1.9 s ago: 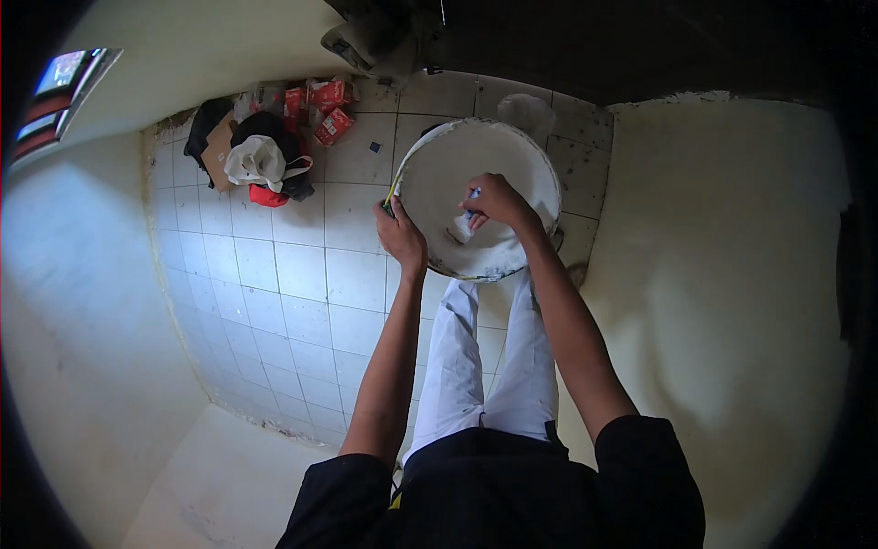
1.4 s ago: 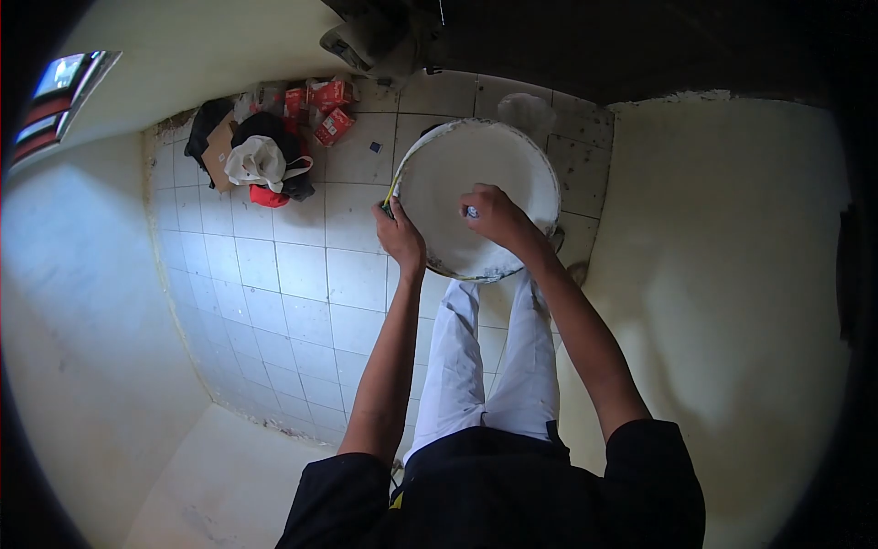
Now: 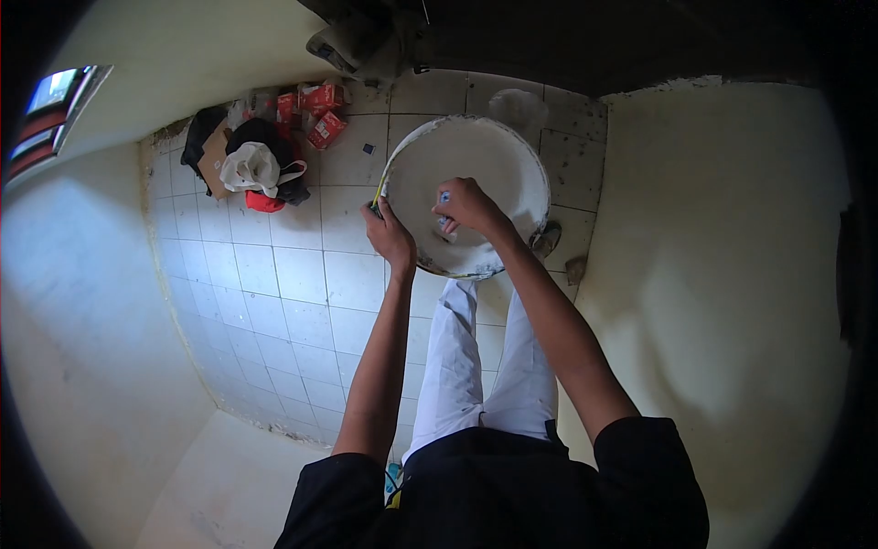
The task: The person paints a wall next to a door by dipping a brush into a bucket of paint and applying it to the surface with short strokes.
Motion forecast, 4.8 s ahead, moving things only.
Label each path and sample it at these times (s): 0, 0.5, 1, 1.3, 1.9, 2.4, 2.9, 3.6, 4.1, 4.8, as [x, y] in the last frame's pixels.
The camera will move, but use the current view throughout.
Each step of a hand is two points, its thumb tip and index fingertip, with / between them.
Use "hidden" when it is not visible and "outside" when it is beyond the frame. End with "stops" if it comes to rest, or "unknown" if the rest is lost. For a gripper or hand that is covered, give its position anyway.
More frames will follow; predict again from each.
paintbrush with blue and white handle: [444, 215] [472, 214] [555, 243] [767, 308] hidden hidden hidden hidden hidden hidden
left hand: [380, 198]/[379, 206] [378, 198]/[378, 207] [383, 200]/[375, 198] [666, 235]/[671, 231] unknown
right hand: [436, 209]/[443, 210] [472, 216]/[479, 217] [580, 256]/[582, 245] [768, 326]/[769, 312] unknown

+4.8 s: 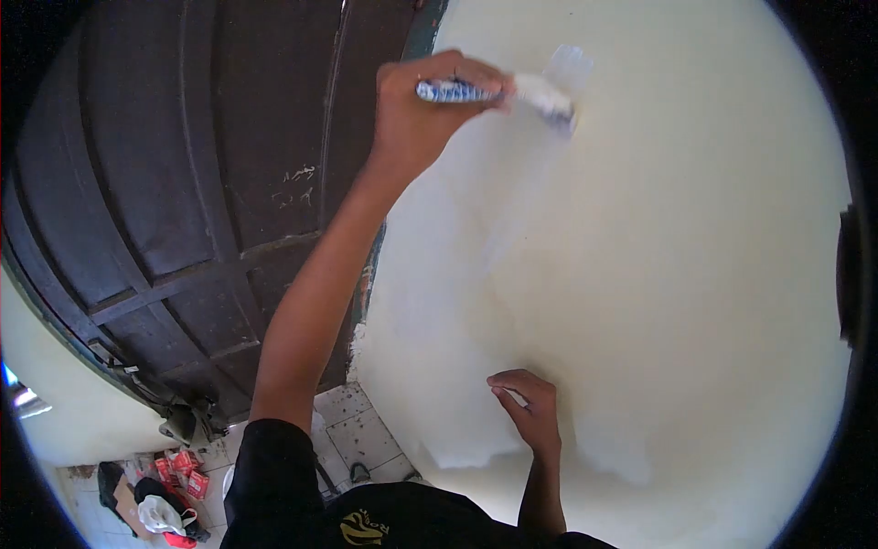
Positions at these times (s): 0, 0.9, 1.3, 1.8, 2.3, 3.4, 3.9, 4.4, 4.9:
paintbrush with blue and white handle: [503, 91] [476, 135] [487, 6] [439, 259] outside outside [440, 292] [446, 286] [441, 211]
left hand: [500, 105]/[495, 93] [465, 135]/[458, 122] [473, 24]/[457, 13] [432, 264]/[429, 257] outside [542, 4]/[536, 3] [430, 309]/[423, 310] [441, 291]/[446, 286] [436, 234]/[426, 238]
right hand: [496, 391]/[494, 382] [491, 393]/[487, 387] [488, 392]/[485, 387] [487, 391]/[482, 387] [487, 389]/[480, 385] [481, 395]/[476, 391] [483, 398]/[478, 394] [471, 401]/[464, 398] [471, 403]/[465, 401]

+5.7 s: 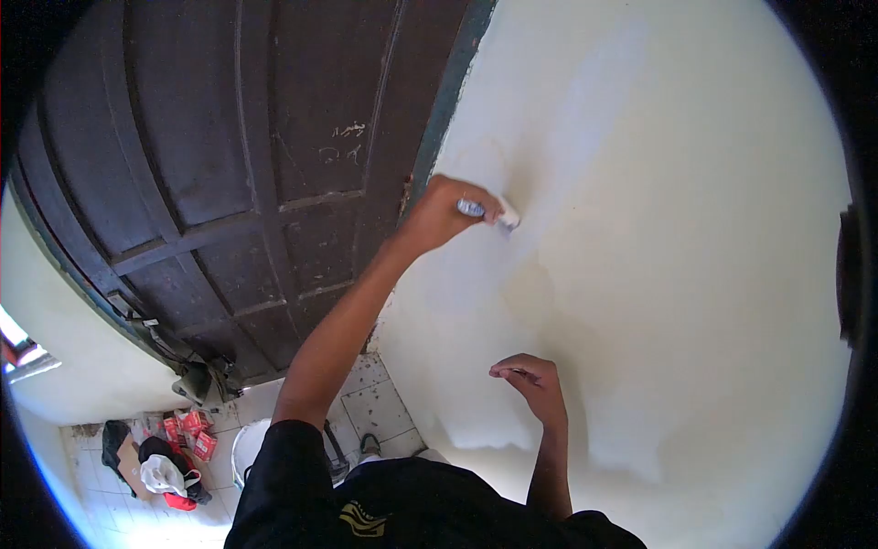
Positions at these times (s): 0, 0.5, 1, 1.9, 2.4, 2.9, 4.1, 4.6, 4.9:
paintbrush with blue and white handle: [492, 211] [490, 234] [487, 255] [515, 240] [564, 136] outside [634, 2] [511, 257] [566, 169]
left hand: [486, 219]/[488, 215] [480, 252]/[473, 254] [480, 265]/[479, 265] [505, 258]/[500, 261] [566, 133]/[564, 128] [593, 4]/outside [634, 23]/[621, 11] [503, 262]/[497, 263] [562, 168]/[559, 170]
right hand: [504, 373]/[498, 371] [498, 370]/[493, 368] [506, 364]/[502, 362] [532, 370]/[527, 369] [527, 362]/[521, 360] [500, 353]/[493, 352] [498, 367]/[490, 366] [484, 364]/[477, 362] [472, 366]/[465, 363]

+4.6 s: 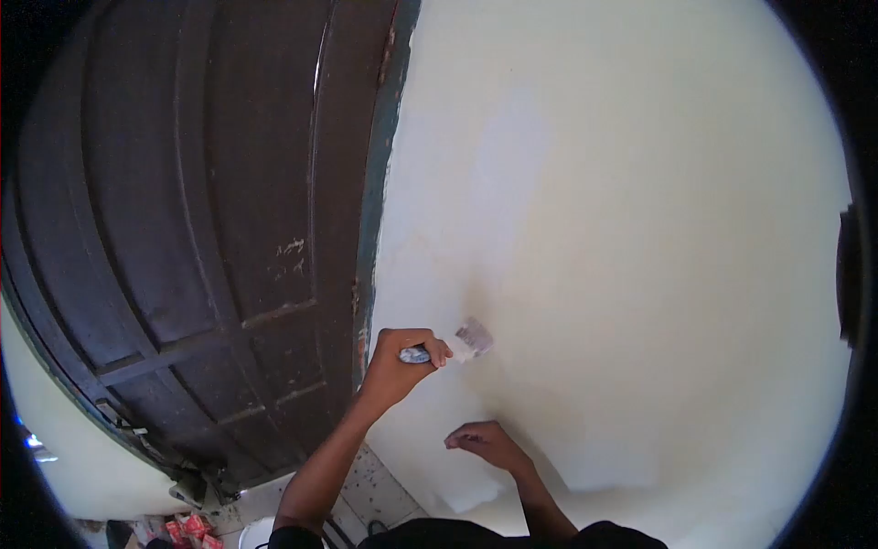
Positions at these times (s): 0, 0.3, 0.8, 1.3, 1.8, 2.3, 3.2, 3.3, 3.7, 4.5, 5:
paintbrush with blue and white handle: [447, 349] [477, 260] [454, 297] [442, 371] [439, 322] [419, 349] [398, 347] [399, 302] [398, 243] [380, 217] [390, 339]
left hand: [442, 353]/[435, 357] [474, 260]/[470, 264] [443, 322]/[430, 327] [442, 379]/[435, 384] [425, 343]/[411, 346] [421, 355]/[413, 360] [401, 348]/[392, 354] [403, 302]/[393, 307] [392, 250]/[375, 258] [380, 210]/[353, 213] [374, 337]/[362, 346]
right hand: [455, 442]/[449, 441] [443, 445]/[437, 444] [462, 443]/[456, 442] [474, 438]/[468, 437] [478, 437]/[473, 435] [468, 437]/[461, 436] [460, 443]/[454, 441] [458, 443]/[452, 442] [463, 447]/[458, 444] [452, 450]/[447, 448] [440, 448]/[436, 447]

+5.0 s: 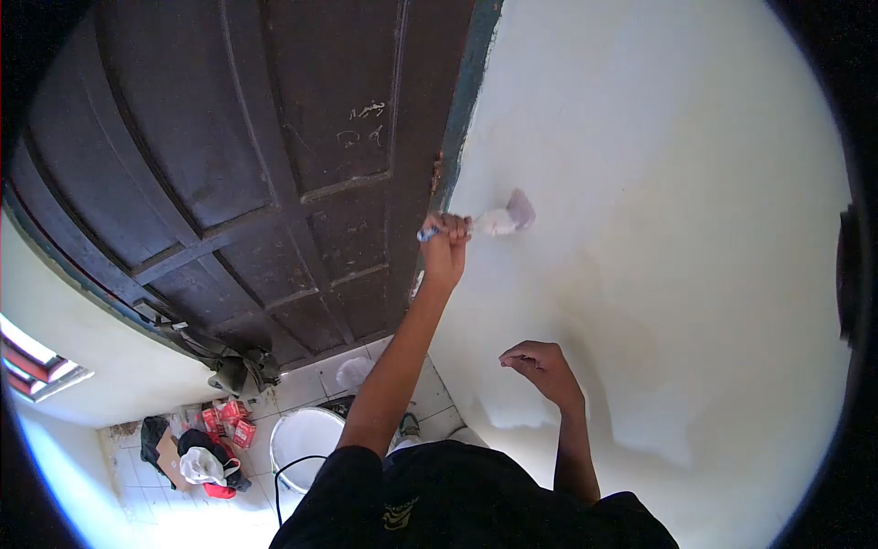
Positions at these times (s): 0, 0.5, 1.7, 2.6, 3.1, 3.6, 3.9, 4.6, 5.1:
paintbrush with blue and white handle: [475, 225] [472, 231] [499, 241] [505, 57] [512, 197] [490, 170] [490, 84] [498, 188] [516, 258]
left hand: [456, 220]/[441, 229] [452, 241]/[452, 234] [482, 262]/[492, 250] [500, 96]/[515, 83] [478, 226]/[497, 223] [471, 187]/[484, 178] [470, 95]/[485, 83] [487, 223]/[493, 219] [491, 263]/[505, 263]

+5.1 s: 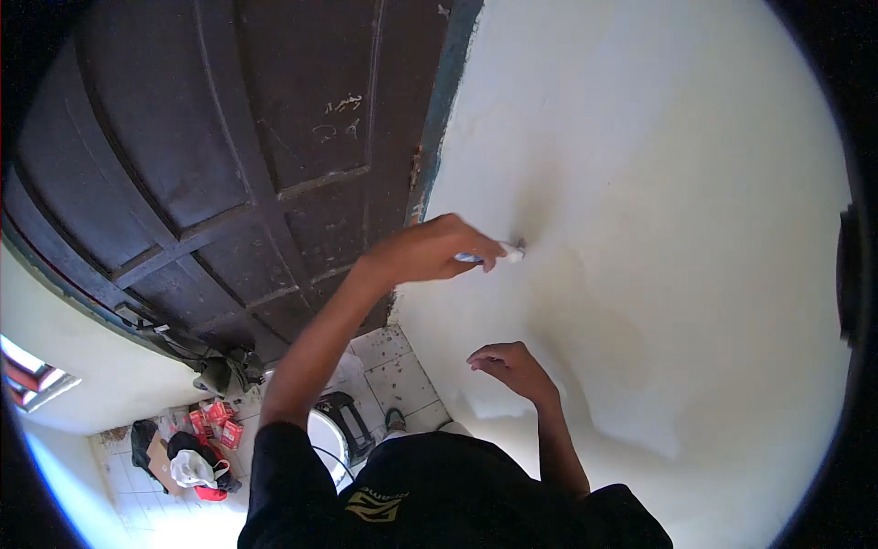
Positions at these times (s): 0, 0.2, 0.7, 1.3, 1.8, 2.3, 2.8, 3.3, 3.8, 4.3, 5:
paintbrush with blue and white handle: [497, 254] [538, 209] [564, 205] [478, 301] [574, 158] [483, 318] [527, 288] [602, 132] [545, 238] [492, 322] [638, 122]
left hand: [471, 260]/[485, 260] [508, 213]/[524, 217] [522, 244]/[527, 249] [451, 324]/[457, 322] [524, 200]/[526, 206] [453, 342]/[456, 342] [498, 298]/[508, 299] [572, 159]/[579, 162] [511, 278]/[508, 280] [471, 333]/[487, 332] [604, 114]/[624, 117]
right hand: [479, 363]/[474, 361] [490, 368]/[486, 367] [503, 373]/[497, 370] [497, 375]/[492, 373] [511, 375]/[506, 373] [497, 378]/[492, 376] [493, 382]/[488, 380] [476, 380]/[472, 378] [479, 381]/[474, 380] [472, 392]/[467, 387] [494, 391]/[485, 389]

